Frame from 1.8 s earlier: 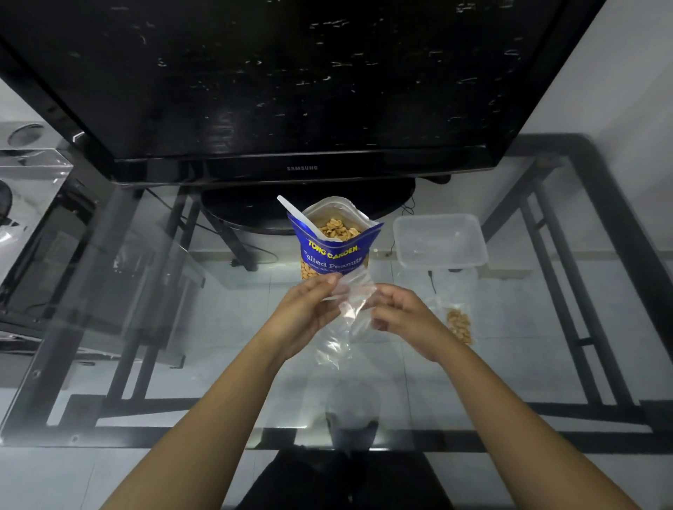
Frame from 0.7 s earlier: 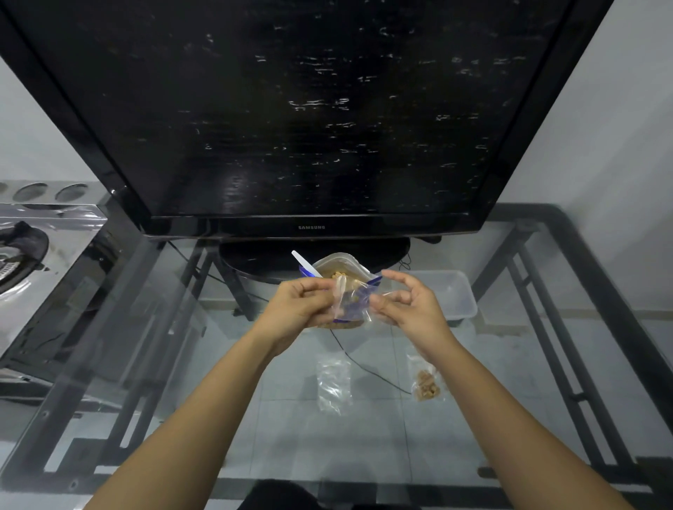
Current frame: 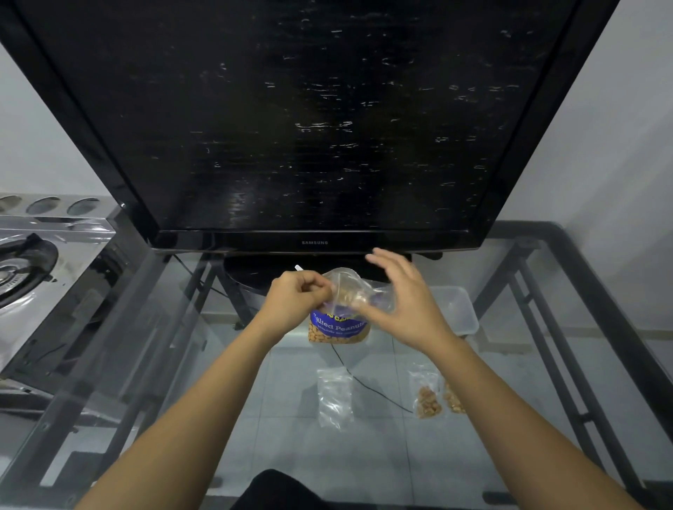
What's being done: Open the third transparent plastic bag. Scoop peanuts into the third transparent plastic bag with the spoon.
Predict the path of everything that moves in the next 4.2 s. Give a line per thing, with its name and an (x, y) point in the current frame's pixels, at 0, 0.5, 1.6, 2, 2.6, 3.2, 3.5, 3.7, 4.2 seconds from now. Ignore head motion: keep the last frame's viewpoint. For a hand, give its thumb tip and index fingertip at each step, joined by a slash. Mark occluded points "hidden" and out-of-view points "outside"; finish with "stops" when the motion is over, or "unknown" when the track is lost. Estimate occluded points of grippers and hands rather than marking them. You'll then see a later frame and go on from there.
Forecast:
white plastic spoon: (300, 269) hidden (334, 263) (329, 275) (336, 281) (317, 280) (306, 263) (314, 251) (308, 210)
small clear zip bag: (355, 294) (353, 289) (377, 290) (378, 290) (377, 292) (381, 285) (364, 283) (358, 277) (357, 264)
left hand: (329, 290)/(334, 290) (336, 282)/(341, 283) (332, 263)/(332, 262) (314, 264)/(316, 266) (318, 273)/(326, 276) (282, 273)/(289, 272) (272, 252)/(279, 251) (288, 233)/(297, 232) (288, 193)/(295, 197)
right hand: (350, 305)/(362, 254) (336, 307)/(345, 262) (357, 301)/(370, 278) (358, 303)/(369, 280) (359, 304)/(368, 281) (361, 299)/(373, 275) (347, 297)/(360, 271) (336, 288)/(350, 267) (345, 268)/(364, 250)

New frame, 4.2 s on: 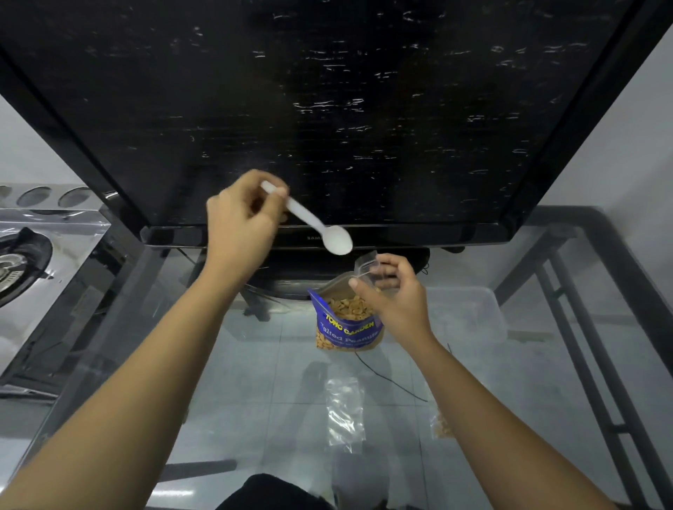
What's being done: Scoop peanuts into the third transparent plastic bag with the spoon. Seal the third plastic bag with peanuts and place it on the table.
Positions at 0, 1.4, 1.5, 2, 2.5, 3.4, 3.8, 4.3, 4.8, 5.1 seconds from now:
white plastic spoon: (309, 218) (306, 273) (308, 262) (332, 238) (325, 297) stops
small clear zip bag: (369, 276) (383, 296) (373, 294) (359, 282) (390, 325) (413, 401) (419, 416) (423, 445) stops
small clear zip bag: (345, 412) (345, 412) (345, 412) (345, 412) (345, 412) (345, 412) (347, 408) (355, 413) (356, 397) (358, 380)
left hand: (284, 197)/(292, 202) (271, 257)/(278, 255) (272, 246)/(280, 244) (303, 209)/(309, 214) (315, 287)/(295, 270) (354, 407)/(351, 389) (344, 421)/(341, 407) (345, 402)/(349, 392) (352, 383)/(343, 349) (345, 368)/(341, 347)
right hand: (355, 281)/(377, 259) (362, 311)/(377, 283) (355, 309)/(370, 281) (339, 285)/(366, 260) (375, 294)/(400, 302) (411, 387)/(416, 376) (421, 402)/(430, 382) (378, 373)/(376, 397) (362, 374)/(362, 369) (361, 374)/(369, 366)

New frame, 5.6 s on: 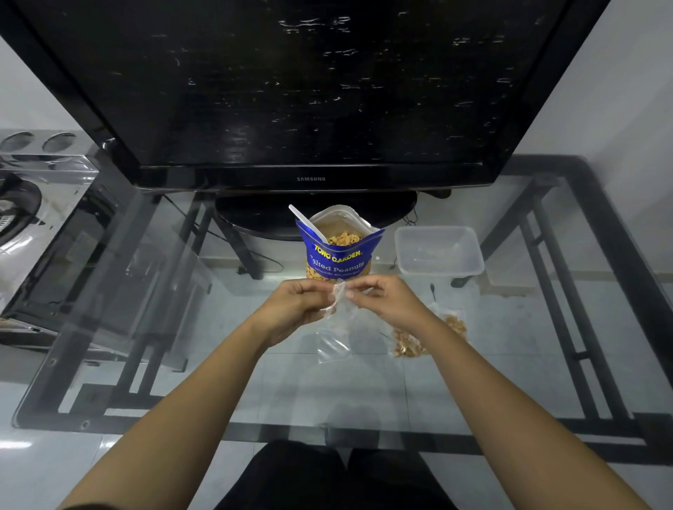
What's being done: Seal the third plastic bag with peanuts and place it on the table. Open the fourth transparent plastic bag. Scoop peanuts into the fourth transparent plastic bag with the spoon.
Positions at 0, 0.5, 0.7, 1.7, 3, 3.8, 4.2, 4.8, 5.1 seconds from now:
white plastic spoon: (309, 224) (309, 224) (309, 224) (309, 224) (320, 223) (320, 232) (302, 222) (308, 162) (321, 219)
small clear zip bag: (341, 300) (332, 300) (335, 307) (339, 278) (355, 240) (366, 235) (370, 228) (350, 205) (379, 215)
left hand: (334, 296)/(340, 288) (325, 287)/(335, 282) (327, 306)/(334, 275) (305, 272)/(310, 274) (313, 203)/(308, 211) (295, 210)/(301, 214) (267, 205)/(273, 205) (275, 137)/(281, 141) (313, 195)/(313, 201)
right hand: (344, 297)/(343, 283) (336, 302)/(338, 270) (338, 306)/(342, 278) (337, 288)/(349, 246) (343, 254)/(357, 230) (352, 247)/(363, 227) (351, 240)/(368, 215) (337, 210)/(356, 194) (362, 215)/(378, 205)

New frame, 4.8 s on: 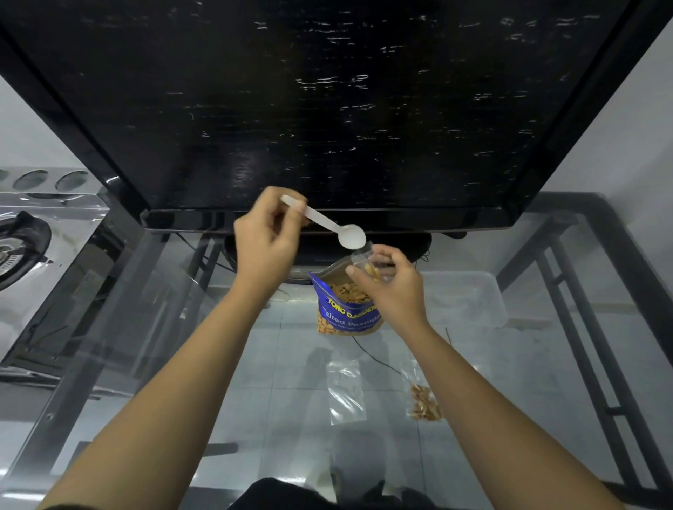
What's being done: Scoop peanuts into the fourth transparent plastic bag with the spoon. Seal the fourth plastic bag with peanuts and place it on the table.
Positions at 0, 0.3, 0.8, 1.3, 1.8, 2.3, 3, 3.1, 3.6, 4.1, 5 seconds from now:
white plastic spoon: (324, 221) (335, 271) (342, 274) (333, 269) (310, 258) (329, 232) (319, 244) (334, 279) stops
small clear zip bag: (367, 264) (398, 273) (396, 278) (398, 278) (382, 279) (369, 273) (376, 288) (381, 296) (405, 380) (398, 394) (398, 410)
small clear zip bag: (346, 392) (346, 392) (346, 392) (346, 392) (346, 392) (346, 392) (346, 392) (346, 392) (346, 392) (348, 397) (352, 354)
left hand: (290, 199)/(297, 204) (328, 250)/(328, 256) (323, 260)/(333, 263) (305, 257)/(313, 258) (275, 243)/(281, 243) (306, 202)/(316, 207) (302, 225)/(311, 226) (320, 260)/(328, 260) (346, 378)/(338, 357) (340, 383)/(336, 380) (325, 344)/(326, 335)
right hand: (353, 267)/(372, 249) (379, 272)/(396, 259) (377, 283)/(389, 272) (381, 284)/(392, 267) (363, 291)/(379, 265) (344, 277)/(364, 255) (363, 271)/(385, 271) (368, 276)/(391, 277) (384, 359)/(407, 361) (389, 382)/(402, 355) (361, 358)/(370, 346)

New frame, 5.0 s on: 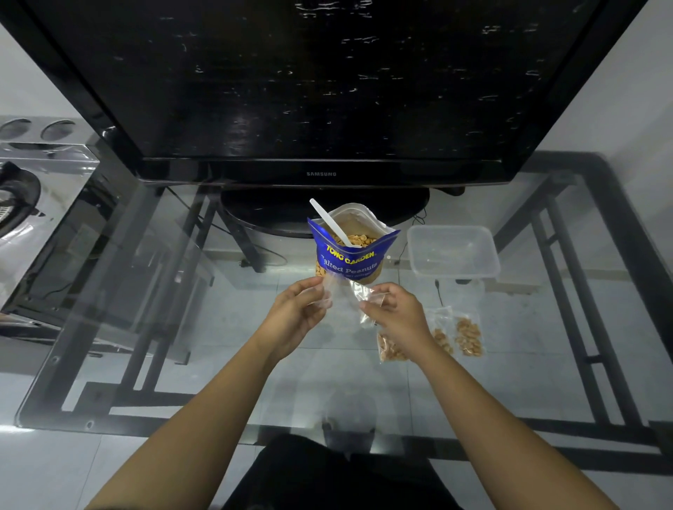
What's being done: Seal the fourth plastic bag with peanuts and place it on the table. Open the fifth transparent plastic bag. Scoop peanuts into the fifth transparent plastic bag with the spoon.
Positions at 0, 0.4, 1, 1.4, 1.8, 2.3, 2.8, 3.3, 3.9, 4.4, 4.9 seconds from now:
small clear zip bag: (350, 298) (359, 295) (369, 300) (360, 291) (364, 283) (363, 277) (360, 271) (360, 271) (351, 268) (347, 265) (357, 261)
left hand: (324, 287)/(325, 280) (338, 293)/(343, 284) (338, 288)/(346, 278) (341, 286)/(345, 286) (341, 270)/(347, 269) (333, 269)/(340, 269) (335, 263)/(338, 268) (340, 263)/(348, 262) (321, 248)/(336, 254) (322, 250)/(331, 253) (325, 258)/(334, 249)
right hand: (359, 301)/(368, 291) (366, 291)/(376, 275) (381, 296)/(387, 272) (376, 286)/(381, 280) (379, 273)/(375, 277) (381, 274)/(388, 264) (370, 276)/(390, 234) (335, 290)/(352, 237) (372, 267)/(379, 245) (373, 267)/(369, 246) (366, 271)/(366, 226)

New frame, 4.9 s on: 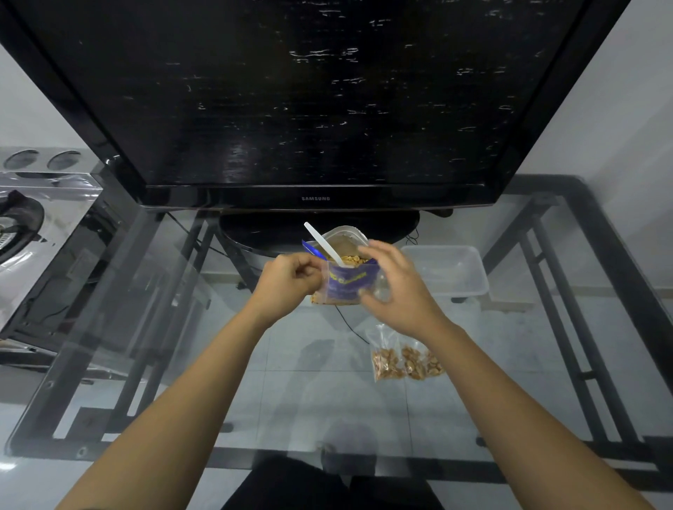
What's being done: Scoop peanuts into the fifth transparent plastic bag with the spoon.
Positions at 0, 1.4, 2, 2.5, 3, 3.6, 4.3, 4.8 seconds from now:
white plastic spoon: (324, 243) (325, 253) (329, 249) (305, 232) (334, 198) (337, 238) (333, 245) (310, 241)
small clear zip bag: (348, 281) (379, 255) (384, 257) (372, 254) (354, 236) (386, 266) (388, 267) (379, 248)
left hand: (318, 278)/(327, 269) (324, 235)/(321, 241) (303, 229)/(308, 235) (271, 210)/(277, 213) (328, 171)/(329, 180) (329, 216)/(331, 222) (308, 223)/(313, 227) (278, 223)/(283, 227)
right hand: (357, 290)/(357, 248) (363, 261)/(375, 243) (367, 264)/(378, 242) (353, 263)/(368, 235) (334, 235)/(355, 212) (372, 248)/(381, 239) (372, 256)/(379, 243) (361, 256)/(378, 228)

